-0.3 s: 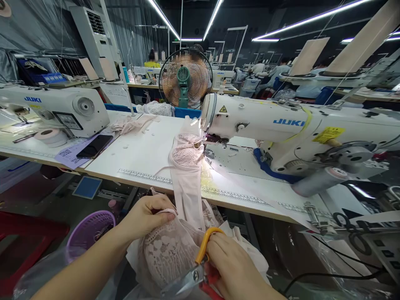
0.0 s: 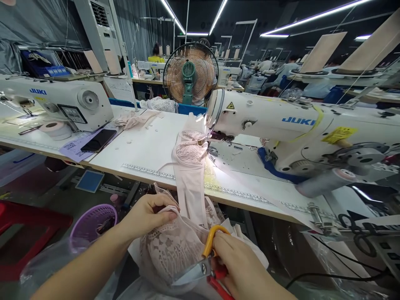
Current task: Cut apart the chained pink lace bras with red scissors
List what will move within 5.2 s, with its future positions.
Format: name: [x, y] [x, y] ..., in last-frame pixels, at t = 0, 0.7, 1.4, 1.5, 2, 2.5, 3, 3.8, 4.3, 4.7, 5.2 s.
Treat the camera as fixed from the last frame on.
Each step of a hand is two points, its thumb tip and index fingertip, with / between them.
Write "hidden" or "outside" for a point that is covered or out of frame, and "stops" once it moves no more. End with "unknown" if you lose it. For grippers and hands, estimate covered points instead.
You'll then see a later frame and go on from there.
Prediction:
red and yellow handled scissors: [206, 268] [228, 232] [224, 222] [225, 222] [227, 225] [227, 227] [227, 226] [209, 220] stops
pink lace bra: [175, 248] [187, 248] [191, 241] [192, 241] [192, 242] [191, 243] [193, 243] [193, 243] [193, 245] stops
left hand: [178, 215]/[180, 212] [187, 213]/[185, 215] [194, 212]/[188, 218] [193, 212]/[187, 218] [194, 214]/[187, 218] [194, 215]/[190, 222] [194, 216]/[191, 221] [196, 209]/[188, 214] [185, 209]/[183, 208] [188, 209]/[183, 211] [186, 212]/[185, 208]
right hand: [222, 262]/[218, 265] [223, 239]/[231, 232] [216, 231]/[233, 227] [216, 231]/[234, 227] [216, 233]/[238, 230] [221, 234]/[238, 238] [217, 242]/[238, 232] [198, 231]/[199, 219] [202, 223]/[213, 224] [197, 225]/[207, 224] [198, 224]/[205, 224]

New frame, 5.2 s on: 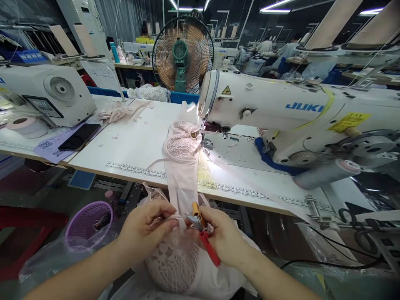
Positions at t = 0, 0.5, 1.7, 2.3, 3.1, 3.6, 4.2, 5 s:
red and yellow handled scissors: [201, 227] [198, 228] [197, 227] [199, 228] [203, 228] [209, 227] [209, 222] [203, 218]
pink lace bra: [180, 262] [179, 264] [179, 265] [179, 264] [179, 263] [178, 261] [179, 260] [175, 256]
left hand: [174, 219]/[174, 214] [174, 222]/[178, 218] [177, 221]/[182, 220] [178, 220]/[182, 229] [180, 221]/[179, 225] [170, 213]/[173, 226] [178, 228]/[187, 237] [170, 213]/[175, 223]
right hand: [188, 232]/[196, 232] [189, 232]/[179, 222] [191, 230]/[196, 235] [195, 230]/[193, 231] [188, 228]/[195, 229] [188, 236]/[195, 229] [188, 246]/[198, 231] [180, 225]/[192, 220]

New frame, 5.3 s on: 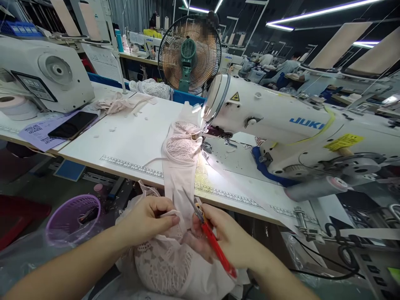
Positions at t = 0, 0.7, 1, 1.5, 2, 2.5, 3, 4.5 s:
red and yellow handled scissors: [205, 226] [213, 236] [214, 236] [215, 237] [217, 237] [218, 240] [219, 240] [221, 241]
pink lace bra: [170, 263] [176, 264] [177, 262] [179, 263] [180, 263] [182, 263] stops
left hand: [178, 219]/[172, 228] [174, 230]/[177, 237] [173, 232]/[176, 240] [180, 233]/[180, 240] [182, 232]/[174, 236] [185, 230]/[174, 237] [185, 230]/[175, 238] [191, 230]/[174, 237]
right hand: [189, 243]/[200, 231] [204, 265]/[223, 242] [204, 264]/[223, 242] [205, 258]/[224, 245] [205, 263]/[222, 242] [208, 263]/[227, 248] [211, 255]/[233, 249] [212, 253]/[238, 249]

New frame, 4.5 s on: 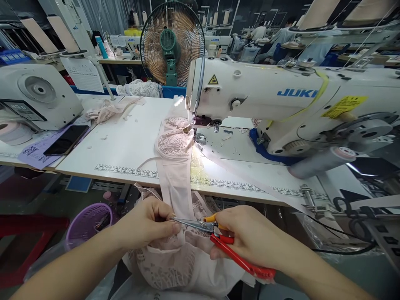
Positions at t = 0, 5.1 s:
red and yellow handled scissors: [217, 233] [179, 200]
pink lace bra: [176, 263] [165, 243]
left hand: [182, 228]/[166, 236] [122, 220]/[128, 212]
right hand: [209, 247]/[235, 239] [189, 210]/[190, 203]

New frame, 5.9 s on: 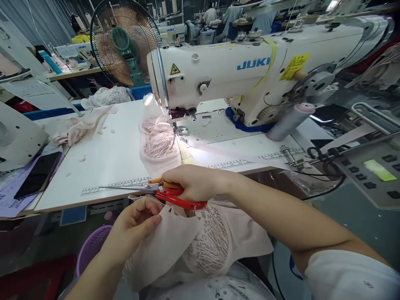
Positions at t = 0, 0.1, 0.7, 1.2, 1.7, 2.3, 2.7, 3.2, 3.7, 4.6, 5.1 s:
red and yellow handled scissors: [157, 192] [156, 191] [155, 197] [182, 190] [195, 244] [191, 246] [202, 232] [259, 214] [243, 193] [201, 233] [206, 236]
pink lace bra: [191, 242] [190, 242] [194, 241] [185, 245] [173, 260] [174, 261] [182, 265] [196, 255] [192, 256] [174, 261] [173, 258]
left hand: [162, 214]/[156, 218] [162, 215]/[155, 217] [161, 213]/[157, 212] [162, 213]/[161, 217] [160, 218]/[156, 224] [161, 219]/[154, 226] [168, 232]/[165, 231] [167, 244]/[174, 239] [166, 251]/[171, 255] unknown
right hand: [174, 203]/[179, 191] [173, 203]/[178, 191] [167, 206]/[174, 194] [177, 211]/[183, 196] [202, 274]/[210, 260] [195, 279]/[205, 257] [196, 258]/[208, 251] [229, 221]/[241, 233] [228, 202]/[228, 199] [198, 236]/[217, 230] [209, 239]/[221, 233]

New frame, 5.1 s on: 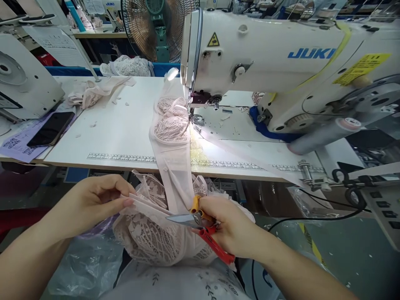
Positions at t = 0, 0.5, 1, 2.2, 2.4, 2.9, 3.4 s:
red and yellow handled scissors: [200, 223] [212, 223] [216, 181] [207, 207] [206, 209] [212, 222] [186, 241]
pink lace bra: [164, 233] [158, 242] [183, 240] [168, 233] [168, 233] [155, 237] [149, 246]
left hand: [130, 201]/[126, 205] [150, 193]/[142, 162] [184, 197]/[186, 176] [181, 194]/[184, 197] [182, 193]/[184, 196] [167, 192]/[163, 196] [135, 204]/[136, 213]
right hand: [202, 227]/[216, 224] [204, 228]/[212, 230] [187, 191]/[192, 188] unknown

